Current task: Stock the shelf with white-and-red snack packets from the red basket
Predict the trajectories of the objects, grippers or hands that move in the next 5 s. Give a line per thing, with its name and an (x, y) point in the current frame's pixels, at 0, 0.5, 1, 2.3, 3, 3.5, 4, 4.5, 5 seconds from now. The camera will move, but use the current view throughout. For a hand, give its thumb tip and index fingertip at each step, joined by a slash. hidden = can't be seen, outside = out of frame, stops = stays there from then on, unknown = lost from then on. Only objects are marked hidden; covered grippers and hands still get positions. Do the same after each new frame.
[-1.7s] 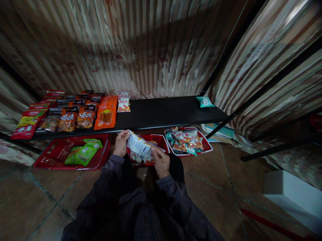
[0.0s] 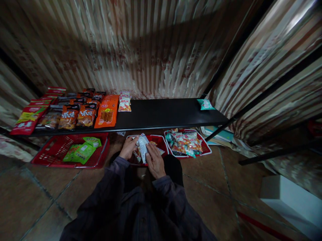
white-and-red snack packet: (143, 148) (144, 149) (144, 148) (149, 148) (146, 142) (139, 140) (134, 127) (131, 115) (127, 107)
left hand: (140, 136)/(140, 138) (142, 134)/(141, 139) (141, 137)/(141, 136) (142, 132)/(141, 134) (142, 138)/(142, 136) (138, 135)/(137, 133) (130, 124)/(130, 122) (128, 118)/(126, 115) (123, 110)/(122, 106)
right hand: (147, 155)/(146, 145) (140, 161)/(143, 146) (145, 158)/(147, 145) (162, 149)/(153, 147) (156, 146)/(151, 144) (147, 143)/(146, 142) (140, 130)/(140, 129) (135, 117)/(135, 117) (130, 111)/(132, 109)

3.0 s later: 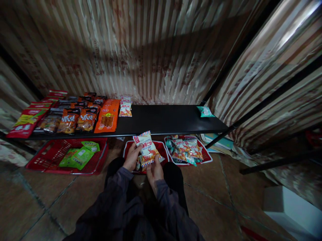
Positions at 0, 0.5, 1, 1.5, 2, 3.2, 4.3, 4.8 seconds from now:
white-and-red snack packet: (146, 149) (141, 147) (137, 135) (134, 123) (131, 115) (129, 114) stops
left hand: (143, 144)/(143, 142) (138, 142)/(138, 139) (131, 130)/(131, 128) (128, 124)/(126, 120) (124, 116)/(123, 111) stops
right hand: (157, 153)/(151, 151) (148, 150)/(147, 149) (141, 136)/(140, 135) (136, 123)/(136, 122) (131, 116)/(132, 114) (129, 115)/(130, 113) (128, 112)/(130, 111) (128, 112)/(131, 111)

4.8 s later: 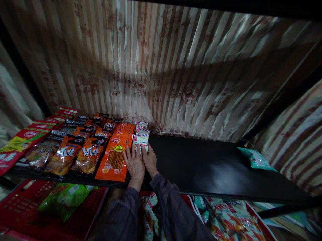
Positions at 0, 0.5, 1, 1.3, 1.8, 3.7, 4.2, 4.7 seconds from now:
white-and-red snack packet: hidden hidden hidden hidden hidden hidden (176, 229) (170, 233)
left hand: (141, 154)/(138, 145) (140, 154)/(138, 145) (141, 154)/(138, 145) (141, 154)/(137, 144) (141, 154)/(138, 145) outside/(168, 238) outside/(171, 231) outside/(161, 219)

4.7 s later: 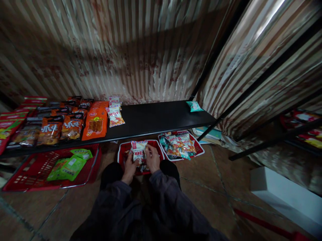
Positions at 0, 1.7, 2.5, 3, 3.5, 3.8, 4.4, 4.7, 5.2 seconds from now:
white-and-red snack packet: (139, 153) (137, 149) (132, 142) (133, 140) (134, 142) (134, 145) stops
left hand: (140, 158)/(135, 150) (127, 138)/(127, 140) (120, 131)/(119, 133) (121, 134)/(120, 135) (123, 131)/(122, 131) (126, 132)/(125, 130) (125, 133)/(124, 134) stops

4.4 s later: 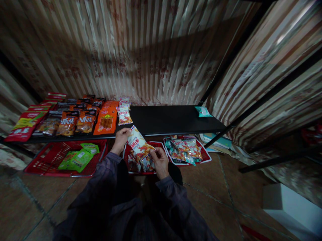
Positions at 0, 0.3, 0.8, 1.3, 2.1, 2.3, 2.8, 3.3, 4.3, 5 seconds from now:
white-and-red snack packet: (139, 144) (139, 143) (140, 143) (140, 142) (142, 144) (142, 143) (141, 143) (140, 143) (143, 146) (150, 143)
left hand: (133, 131)/(132, 132) (132, 131)/(131, 132) (133, 131)/(132, 132) (133, 130)/(132, 131) (137, 131)/(136, 133) (135, 132)/(134, 134) (134, 133)/(134, 133) (134, 133)/(134, 133) (141, 135)/(142, 135) (140, 141)/(140, 140)
right hand: (151, 150)/(153, 152) (152, 149)/(153, 151) (153, 150)/(154, 151) (149, 153)/(149, 154) (144, 160)/(140, 160) (143, 161)/(140, 159) (143, 159)/(142, 148) (143, 157)/(142, 147) (141, 157)/(147, 144) (152, 148)/(153, 144)

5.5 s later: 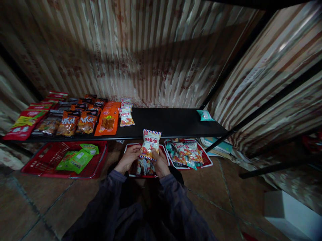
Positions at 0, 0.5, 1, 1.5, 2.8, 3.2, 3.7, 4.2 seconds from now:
white-and-red snack packet: (150, 145) (140, 138) (130, 123) (129, 121) (128, 119) stops
left hand: (145, 151)/(143, 148) (136, 146)/(135, 142) (125, 132)/(125, 128) (124, 129)/(123, 125) (126, 123)/(122, 116) stops
right hand: (153, 149)/(153, 146) (142, 143)/(145, 136) (133, 128)/(135, 122) (133, 126)/(134, 122) (129, 123)/(133, 119) stops

